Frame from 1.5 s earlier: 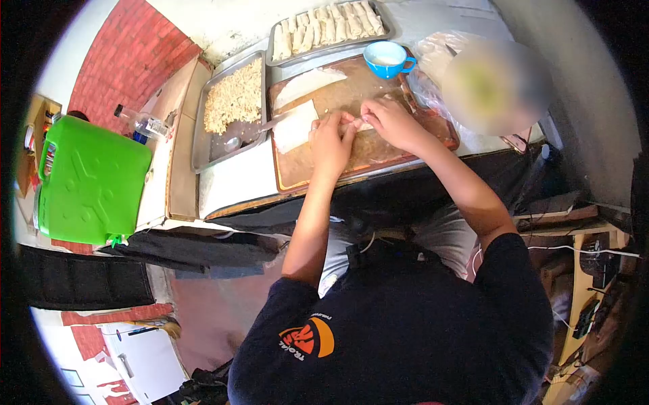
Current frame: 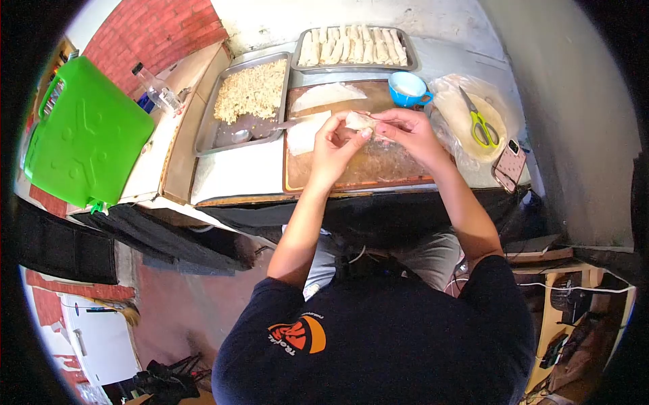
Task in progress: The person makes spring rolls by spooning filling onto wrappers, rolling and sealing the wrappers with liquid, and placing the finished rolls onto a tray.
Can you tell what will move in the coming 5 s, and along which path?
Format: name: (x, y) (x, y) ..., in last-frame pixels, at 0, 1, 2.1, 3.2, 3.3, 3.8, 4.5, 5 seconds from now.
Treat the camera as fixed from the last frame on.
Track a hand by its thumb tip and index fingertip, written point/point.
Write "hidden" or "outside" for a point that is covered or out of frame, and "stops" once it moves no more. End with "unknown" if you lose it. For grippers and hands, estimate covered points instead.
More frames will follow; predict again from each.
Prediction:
rolled spring roll: (362, 124) (374, 139) (361, 142) (329, 134) (329, 110) (403, 57) stops
left hand: (370, 134)/(363, 117) (356, 139)/(370, 128) (360, 139)/(354, 124) (336, 135)/(317, 114) (308, 139)/(280, 121) (252, 163)/(241, 160) (258, 159)/(252, 154) (260, 158)/(255, 154)
right hand: (378, 128)/(371, 120) (379, 146)/(383, 127) (376, 150)/(380, 138) (345, 145)/(342, 130) (343, 116)/(342, 108) (386, 46)/(394, 47) (324, 115)/(324, 112) (325, 105)/(326, 105)

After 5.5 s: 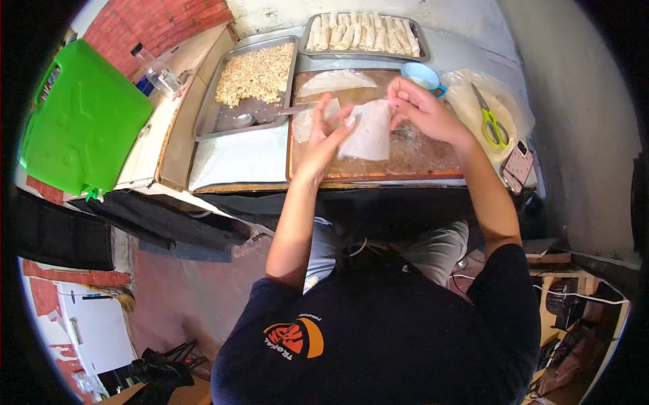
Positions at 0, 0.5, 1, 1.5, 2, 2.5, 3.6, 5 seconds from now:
square spring roll wrapper: (366, 131) (387, 138) stops
curved wrapper strip: (337, 81) (337, 81) (337, 81) (331, 81) (330, 80) (362, 95) (402, 112) hidden
metal spoon: (257, 117) (257, 117) (257, 117) (257, 117) (257, 117) (257, 117) (257, 117) (235, 77)
left hand: (351, 121)/(329, 94) (370, 135)/(363, 110) (372, 138)/(365, 122) (368, 127)/(364, 115) (339, 110)/(336, 100) (347, 103)/(349, 95) (376, 117)/(395, 119) (232, 132)/(201, 132)
right hand: (388, 103)/(389, 103) (394, 110)/(395, 107) (351, 76)/(353, 72) (345, 81)/(348, 73) (344, 74)/(346, 69) (365, 78)/(366, 74) (422, 116)/(404, 96) (260, 86)/(253, 83)

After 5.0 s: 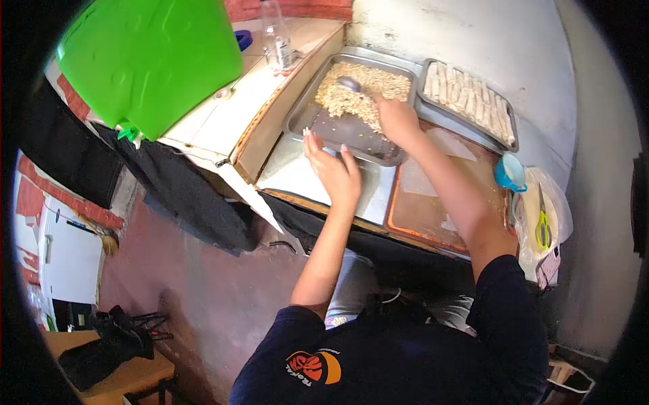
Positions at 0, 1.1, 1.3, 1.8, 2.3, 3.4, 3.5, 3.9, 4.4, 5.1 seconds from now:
metal spoon: (357, 88) (379, 130) (378, 113) (385, 149) (394, 138) (509, 193) (463, 161) (396, 154) (378, 148) (378, 148)
spoonful of filling: hidden (371, 149) (371, 149) (371, 149) (382, 133) (464, 216) (464, 216) (464, 216) (463, 219) (467, 222)
left hand: (343, 149)/(308, 132) (344, 150)/(323, 131) (347, 152)/(328, 132) (353, 154)/(355, 147) (395, 153)/(375, 108) (477, 231)/(485, 218) (464, 225)/(469, 210) (438, 224)/(439, 212) (474, 230)/(478, 211) (468, 235)/(471, 220)
right hand: (379, 112)/(371, 104) (415, 133)/(395, 126) (415, 125)/(392, 113) (412, 155)/(395, 149) (428, 152)/(411, 147) (523, 209)/(520, 202) (487, 183)/(482, 173) (452, 173)/(446, 155) (484, 226)/(486, 213) (483, 229)/(482, 216)

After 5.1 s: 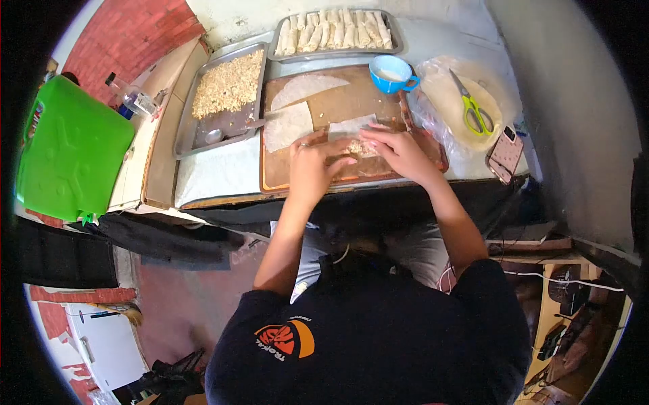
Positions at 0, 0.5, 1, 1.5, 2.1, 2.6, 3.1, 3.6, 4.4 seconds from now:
curved wrapper strip: (359, 146) (359, 146) (359, 146) (359, 146) (359, 146) (359, 146) (359, 146) (359, 146) (371, 150)
left hand: (351, 161)/(348, 144) (358, 152)/(360, 142) (341, 156)/(339, 138) (330, 157)/(318, 162) (322, 155)/(315, 159) (323, 157)/(319, 153) (321, 156)/(309, 146) (347, 155)/(343, 142) (366, 154)/(365, 144)
right hand: (370, 147)/(362, 135) (381, 131)/(374, 121) (370, 138)/(367, 133) (382, 139)/(378, 126) (391, 136)/(392, 129) (381, 140)/(376, 133) (395, 147)/(403, 147) (369, 152)/(370, 138) (381, 150)/(376, 133)

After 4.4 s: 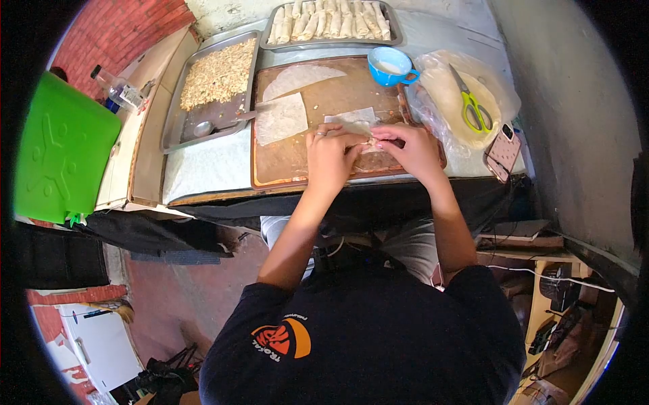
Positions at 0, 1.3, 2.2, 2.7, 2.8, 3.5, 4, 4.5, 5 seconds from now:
curved wrapper strip: (368, 145) (352, 142) stops
spoonful of filling: (370, 143) (352, 143) (352, 147) (358, 144) stops
left hand: (363, 149)/(362, 138) (345, 149)/(330, 115) (335, 149)/(327, 125) (328, 146)/(320, 129) (310, 151)/(303, 143) (337, 153)/(331, 148) (345, 170)/(341, 150) (334, 172)/(325, 153) (347, 167)/(335, 150)
right hand: (378, 145)/(374, 127) (355, 148)/(351, 127) (369, 142)/(366, 132) (390, 132)/(389, 125) (404, 137)/(407, 134) (383, 141)/(387, 131) (370, 154)/(372, 144) (389, 156)/(390, 148) (385, 144)/(388, 138)

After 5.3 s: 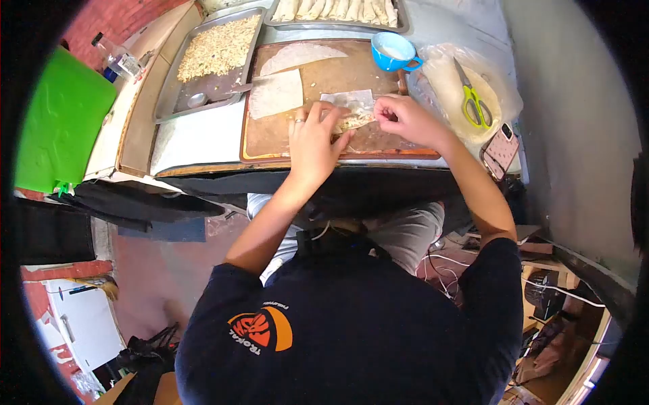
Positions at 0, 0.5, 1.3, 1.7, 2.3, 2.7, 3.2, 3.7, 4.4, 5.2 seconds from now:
square spring roll wrapper: (351, 109) (350, 109) (348, 109) (349, 109) (351, 118) (350, 115) (350, 117) (351, 117) (350, 120) (355, 122)
left hand: (350, 131)/(343, 111) (348, 128)/(347, 121) (337, 142)/(339, 122) (332, 129)/(337, 118) (327, 138)/(335, 129) (333, 126)/(331, 122) (335, 126)/(339, 118) (348, 135)/(344, 128) (341, 130)/(340, 125) (342, 122)/(335, 115)
right hand: (380, 122)/(385, 119) (374, 132)/(377, 121) (367, 121)/(362, 114) (369, 123)/(368, 116) (373, 137)/(373, 132) (369, 123)/(368, 118) (365, 121)/(361, 117) (368, 126)/(366, 120) (360, 129)/(356, 125) (364, 135)/(366, 126)

